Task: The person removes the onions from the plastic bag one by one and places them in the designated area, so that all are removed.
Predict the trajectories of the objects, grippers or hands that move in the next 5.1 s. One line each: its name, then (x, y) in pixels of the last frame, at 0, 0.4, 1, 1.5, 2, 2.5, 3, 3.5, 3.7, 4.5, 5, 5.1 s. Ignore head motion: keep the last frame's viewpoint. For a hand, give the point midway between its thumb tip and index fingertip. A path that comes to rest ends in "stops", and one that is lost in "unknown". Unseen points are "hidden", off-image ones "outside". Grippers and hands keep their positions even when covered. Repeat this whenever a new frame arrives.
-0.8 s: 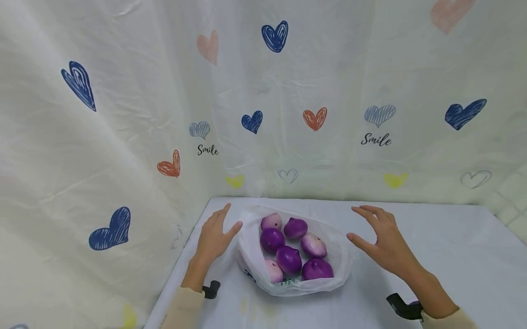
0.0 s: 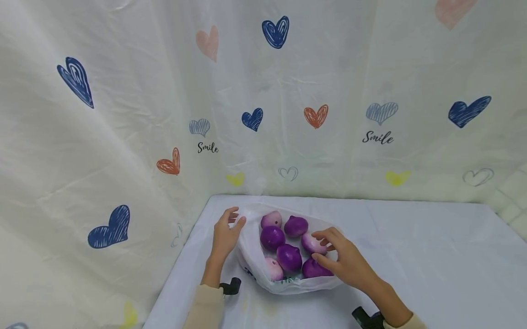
purple onion: (314, 269) (315, 267) (316, 274) (315, 275) (315, 272) (321, 255) (340, 238) (368, 226) (378, 224) (391, 232) (393, 235) (392, 236)
left hand: (248, 213) (253, 217) (252, 217) (251, 218) (250, 222) (249, 222) (252, 227) stops
right hand: (320, 248) (319, 265) (317, 276) (317, 278) (317, 275) (327, 254) (350, 238) (377, 225) (386, 222) (401, 228) stops

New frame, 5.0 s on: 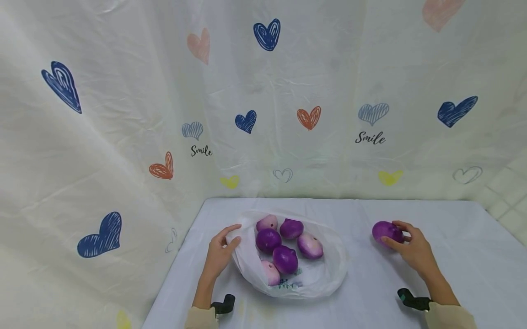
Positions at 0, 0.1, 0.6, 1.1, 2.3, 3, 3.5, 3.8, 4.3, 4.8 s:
purple onion: (285, 260) (285, 260) (285, 260) (285, 260) (285, 260) (285, 260) (285, 260) (284, 260) (284, 260) (290, 246)
right hand: (397, 229) (396, 230) (395, 231) (394, 231) (354, 220) (303, 253) (292, 258) (289, 259) (288, 261) (296, 249)

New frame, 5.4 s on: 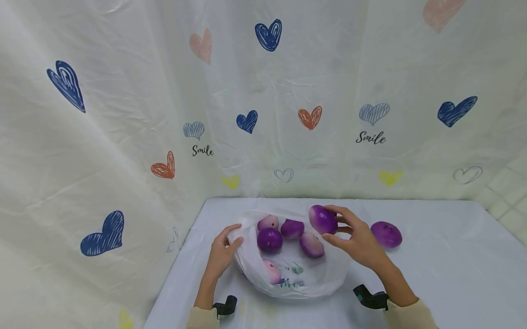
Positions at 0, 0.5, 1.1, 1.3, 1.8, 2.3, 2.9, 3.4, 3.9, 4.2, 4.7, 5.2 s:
purple onion: (323, 219) (344, 211) (379, 208) (388, 208) (405, 215) (410, 222) (418, 230) (416, 232) (415, 232) stops
right hand: (332, 223) (354, 214) (388, 209) (397, 209) (411, 213) (420, 220) (428, 226) (426, 228) (424, 229) (425, 231) (423, 230) (422, 218)

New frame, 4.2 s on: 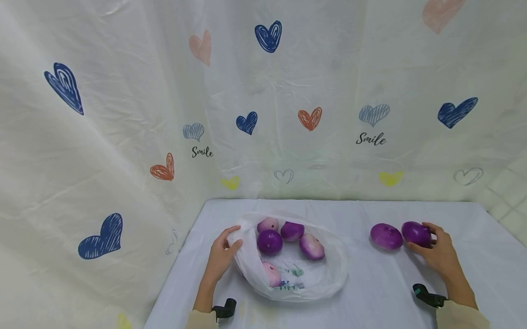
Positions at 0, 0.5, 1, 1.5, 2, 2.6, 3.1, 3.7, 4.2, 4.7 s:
pale pink and purple onion: (312, 246) (312, 246) (312, 246) (312, 246) (312, 246) (312, 246) (311, 246) (302, 251) (301, 255) (299, 256)
right hand: (426, 232) (424, 232) (423, 220) (382, 211) (337, 224) (306, 249) (310, 248) (306, 254) (303, 258) (302, 259)

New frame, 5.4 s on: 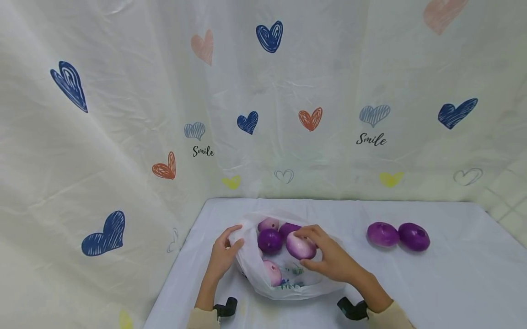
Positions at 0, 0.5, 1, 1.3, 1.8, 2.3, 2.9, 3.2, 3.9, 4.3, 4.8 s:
pale pink and purple onion: (301, 245) (307, 238) (321, 228) (330, 223) (339, 219) (353, 216) (381, 234) (388, 245) (395, 255) stops
right hand: (304, 249) (312, 242) (325, 231) (335, 225) (344, 221) (359, 218) (385, 234) (393, 244) (400, 255) stops

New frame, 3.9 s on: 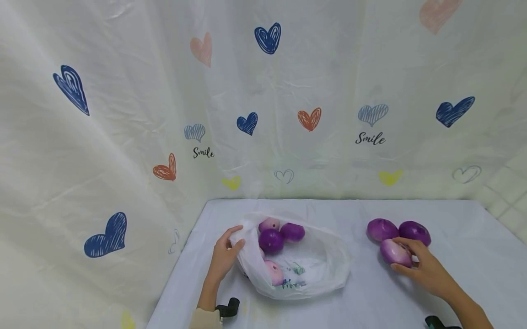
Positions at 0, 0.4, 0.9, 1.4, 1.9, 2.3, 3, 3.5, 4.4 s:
pale pink and purple onion: (274, 272) (274, 272) (274, 272) (274, 272) (274, 272) (274, 272) (274, 272) (275, 271) (299, 254)
right hand: (400, 253) (400, 252) (400, 252) (401, 245) (341, 244) (298, 264) (277, 273) (277, 272) (306, 254)

